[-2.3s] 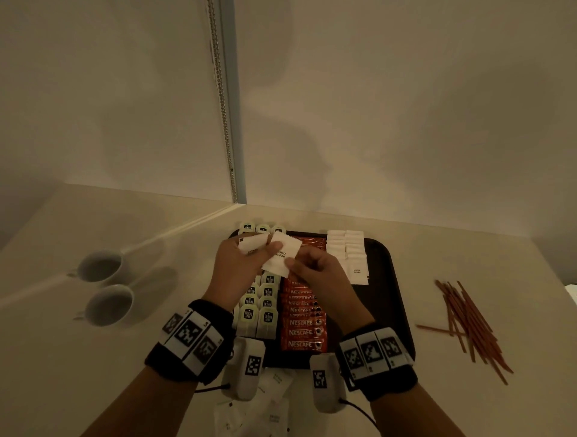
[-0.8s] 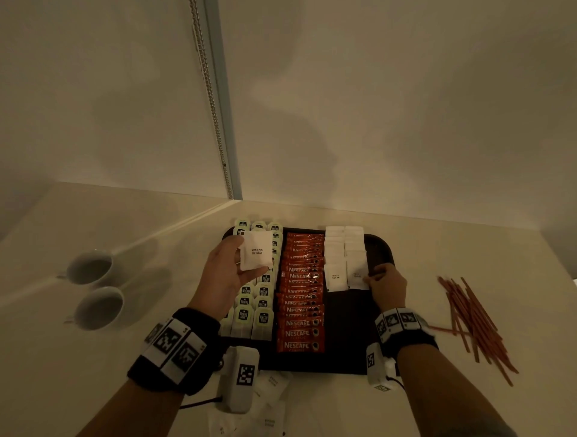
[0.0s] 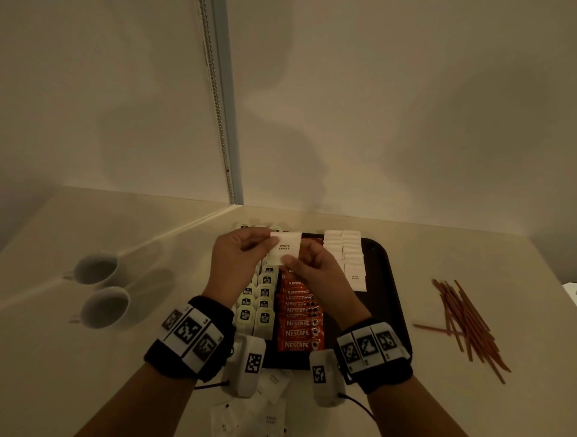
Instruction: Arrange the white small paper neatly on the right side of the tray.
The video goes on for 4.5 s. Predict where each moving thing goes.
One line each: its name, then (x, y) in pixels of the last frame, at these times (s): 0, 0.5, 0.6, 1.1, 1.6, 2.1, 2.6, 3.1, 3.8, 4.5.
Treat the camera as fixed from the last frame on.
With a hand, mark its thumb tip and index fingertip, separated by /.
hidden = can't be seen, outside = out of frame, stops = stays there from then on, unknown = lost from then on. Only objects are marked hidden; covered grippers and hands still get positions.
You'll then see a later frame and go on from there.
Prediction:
white sugar packet: (284, 247) (320, 254) (342, 261) (336, 286) stops
left hand: (275, 239)/(274, 231) (273, 251)/(272, 242) (250, 269)/(256, 265) (128, 377)/(141, 372) (84, 413)/(100, 408) outside outside outside outside (146, 367)/(158, 367)
right hand: (287, 258)/(286, 247) (329, 262)/(324, 261) (349, 269)/(344, 268) (345, 289)/(348, 286) (335, 279)/(344, 280) outside/(242, 386) outside/(256, 383) outside/(264, 393) outside/(265, 391) (280, 334)/(289, 298)

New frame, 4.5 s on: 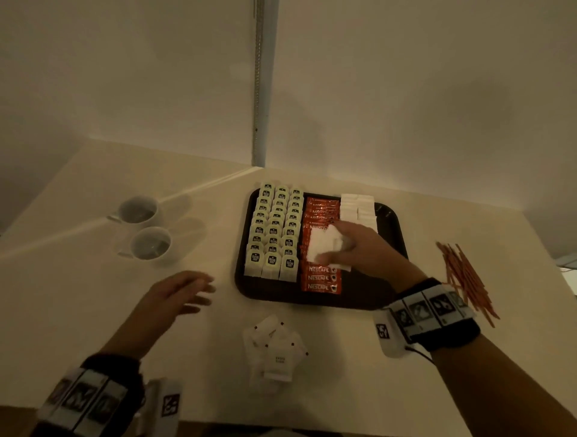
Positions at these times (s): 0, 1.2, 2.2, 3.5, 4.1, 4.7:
white sugar packet: (325, 245) (340, 203) (340, 199) (369, 237) (373, 234) (379, 230)
white sugar packet: hidden hidden (314, 188) (310, 196) (331, 185) (369, 221)
white sugar packet: hidden hidden hidden hidden (299, 187) (290, 205)
left hand: (206, 279)/(214, 281) (330, 195)/(345, 177) (327, 188)/(329, 189) (297, 190)/(304, 188) (318, 186)/(318, 183) (284, 181)/(298, 182)
right hand: (317, 260)/(321, 236) (353, 195)/(348, 189) (347, 207)/(341, 208) (364, 217)/(368, 217) (331, 198)/(329, 194) (374, 230)/(372, 227)

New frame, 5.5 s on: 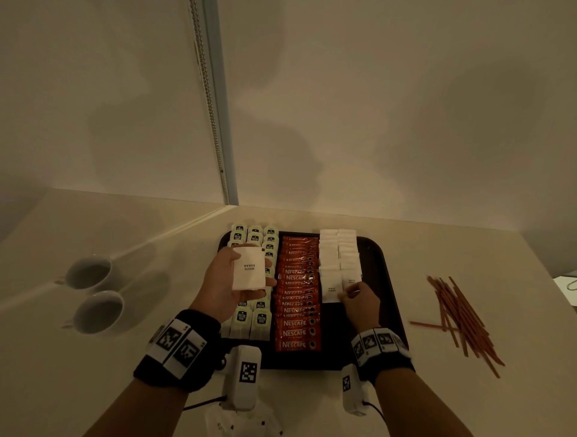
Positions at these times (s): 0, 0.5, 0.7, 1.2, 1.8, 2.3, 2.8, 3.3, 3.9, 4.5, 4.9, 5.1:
white sugar packet: (249, 268) (270, 252) (280, 250) (283, 243) (339, 258) (355, 289) hidden hidden (354, 287) stops
white sugar packet: hidden hidden (252, 246) (252, 238) (255, 244) (256, 246) (275, 250) (285, 255) (344, 299) (332, 298) stops
left hand: (240, 252)/(260, 247) (260, 236)/(270, 236) (272, 240)/(275, 236) (280, 242)/(272, 226) (260, 243)/(265, 233) (261, 252)/(259, 239) (272, 237)/(275, 233) (281, 246)/(281, 244) (157, 357)/(169, 355) (64, 420)/(82, 416) outside outside
right hand: (341, 295)/(347, 293) (296, 234)/(288, 237) (283, 232)/(280, 233) (285, 259)/(286, 243) (348, 264)/(346, 260) (364, 292)/(368, 290) (322, 260)/(319, 261) (296, 262)/(291, 261) (351, 303)/(352, 300) (342, 300)/(346, 300) (285, 333)/(288, 326) outside/(255, 391)

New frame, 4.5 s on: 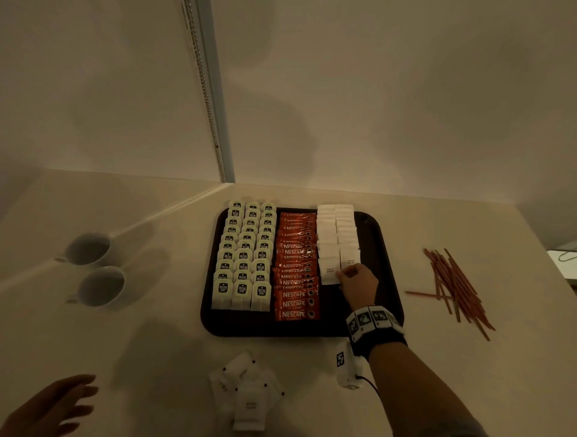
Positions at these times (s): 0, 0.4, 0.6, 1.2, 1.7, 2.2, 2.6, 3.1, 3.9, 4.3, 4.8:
white sugar packet: hidden hidden hidden hidden hidden hidden hidden (299, 227) (313, 217) (354, 261) (351, 269)
left hand: (74, 387)/(91, 383) (80, 422)/(96, 418) outside outside (187, 346)/(199, 322) (268, 223)/(290, 226) (282, 224)/(288, 223) (287, 235)/(286, 219) (272, 220)/(281, 207) (258, 220)/(264, 207) (255, 223)/(262, 212)
right hand: (339, 272)/(343, 272) (284, 302)/(287, 295) (249, 416)/(256, 357) (266, 400)/(268, 365) (283, 321)/(280, 298) (256, 245)/(252, 214) (287, 230)/(282, 202) (310, 219)/(312, 221) (323, 225)/(318, 221) (367, 268)/(367, 263) (364, 272)/(367, 269)

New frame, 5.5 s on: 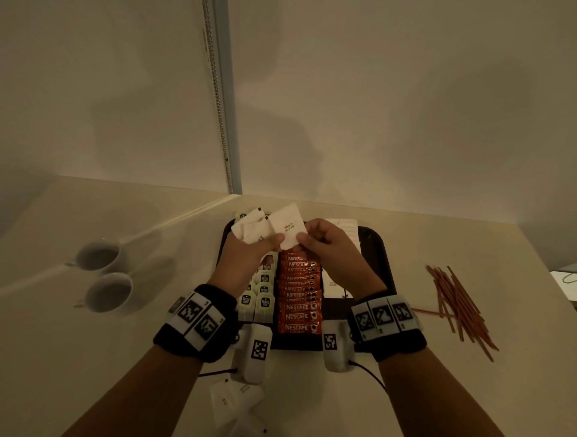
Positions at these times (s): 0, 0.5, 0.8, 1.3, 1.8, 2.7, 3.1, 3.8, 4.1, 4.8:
white sugar packet: (288, 226) (290, 236) (335, 249) (334, 292) (334, 293) (334, 293) (334, 293) (334, 293) (334, 293) hidden
white sugar packet: (257, 231) (260, 229) (250, 240) (251, 245) (273, 239) (295, 227) (356, 277) (356, 293) (357, 298) (357, 298)
white sugar packet: hidden hidden hidden hidden (245, 234) (257, 227) (254, 233) (266, 240) (284, 244) (288, 244)
left hand: (281, 235)/(276, 219) (279, 233)/(274, 220) (245, 231)/(256, 221) (242, 235)/(257, 228) (262, 233)/(263, 222) (275, 227)/(275, 219) (248, 226)/(252, 215) (257, 238)/(261, 226) (273, 237)/(277, 231) (276, 240)/(274, 231)
right hand: (300, 236)/(300, 235) (299, 243)/(296, 239) (345, 256)/(343, 254) (343, 294)/(345, 290) (313, 243)/(312, 245) (304, 238)/(300, 236) (365, 279)/(364, 276) (360, 285)/(367, 281) (295, 231)/(291, 226) (298, 250)/(294, 242)

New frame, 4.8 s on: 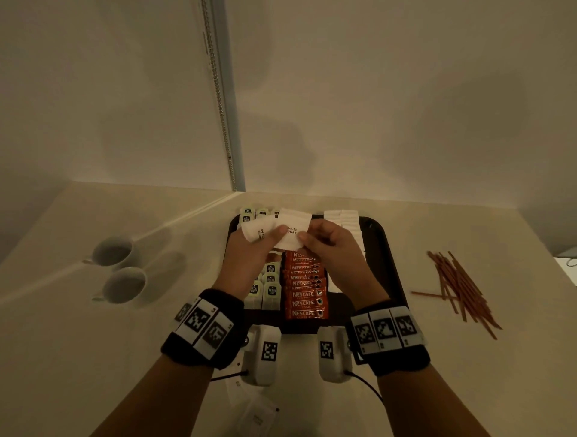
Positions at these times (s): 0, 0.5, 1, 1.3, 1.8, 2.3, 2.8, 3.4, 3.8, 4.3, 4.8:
white sugar packet: (292, 230) (343, 283) (340, 286) (339, 287) (339, 287) (339, 287) (339, 287) (339, 287) (339, 287) (339, 287) hidden
white sugar packet: (259, 230) (258, 232) (260, 236) (267, 232) (286, 228) (346, 246) (362, 287) (358, 289) (358, 289) (358, 289) hidden
bunch of white sugar packets: (251, 400) (251, 400) (251, 400) (251, 400) (251, 400) (251, 400) (251, 400) (251, 400) (242, 412) (244, 388) (243, 304)
left hand: (281, 226)/(278, 218) (260, 228)/(263, 219) (249, 232)/(252, 226) (266, 232)/(265, 222) (278, 218)/(277, 212) (259, 248)/(262, 241) (142, 380)/(149, 374) outside/(121, 432) outside outside (260, 270)/(275, 268)
right hand: (301, 234)/(298, 227) (353, 287)/(356, 280) (348, 289)/(357, 284) (324, 253)/(328, 254) (295, 237)/(291, 228) (354, 251)/(350, 249) (372, 290)/(373, 287) (291, 321)/(294, 303) (258, 433)/(216, 380) (252, 396)/(240, 375) (241, 306)/(235, 272)

